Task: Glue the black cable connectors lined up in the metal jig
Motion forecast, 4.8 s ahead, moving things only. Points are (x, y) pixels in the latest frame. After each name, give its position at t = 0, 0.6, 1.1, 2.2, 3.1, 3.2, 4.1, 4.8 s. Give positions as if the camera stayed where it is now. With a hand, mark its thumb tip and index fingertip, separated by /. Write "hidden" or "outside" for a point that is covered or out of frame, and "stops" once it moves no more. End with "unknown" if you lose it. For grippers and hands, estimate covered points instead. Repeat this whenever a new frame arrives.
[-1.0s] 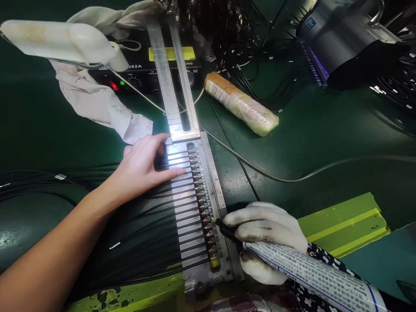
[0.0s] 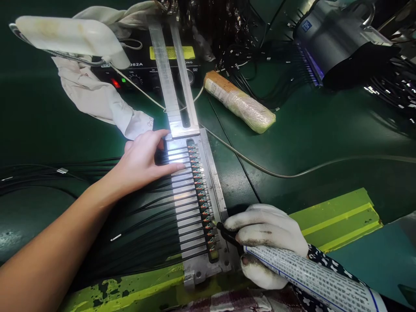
glue syringe with white printed label: (306, 273) (306, 273) (304, 269) (307, 284) (310, 285) (309, 284) (319, 304) (315, 302)
right hand: (242, 260)/(240, 246) (243, 261)/(240, 246) (240, 258)/(238, 242) (244, 270)/(241, 255) (251, 276)/(243, 258) (248, 274)/(242, 257) (259, 287)/(250, 268) (253, 285)/(246, 267)

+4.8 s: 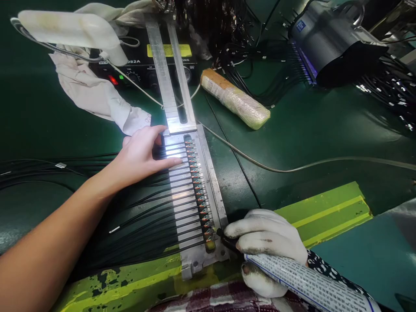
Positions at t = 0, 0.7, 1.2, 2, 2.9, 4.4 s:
glue syringe with white printed label: (303, 281) (304, 281) (301, 277) (302, 278) (307, 289) (307, 289)
right hand: (246, 269)/(240, 254) (245, 269)/(240, 255) (244, 269)/(239, 253) (243, 267)/(238, 253) (250, 282)/(241, 262) (249, 280)/(242, 262)

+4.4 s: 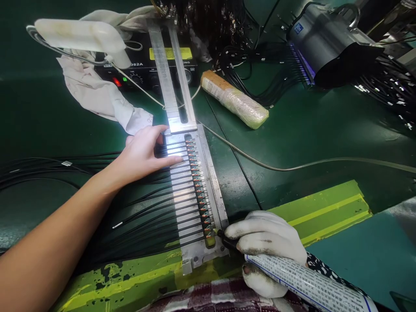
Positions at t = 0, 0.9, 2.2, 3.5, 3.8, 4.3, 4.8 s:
glue syringe with white printed label: (303, 280) (309, 294) (310, 295) (309, 291) (310, 295) (310, 294) (309, 292)
right hand: (247, 272)/(241, 255) (249, 282)/(242, 265) (254, 291)/(243, 268) (250, 285)/(243, 264) (250, 292)/(244, 267) (251, 289)/(244, 268) (252, 288)/(242, 265)

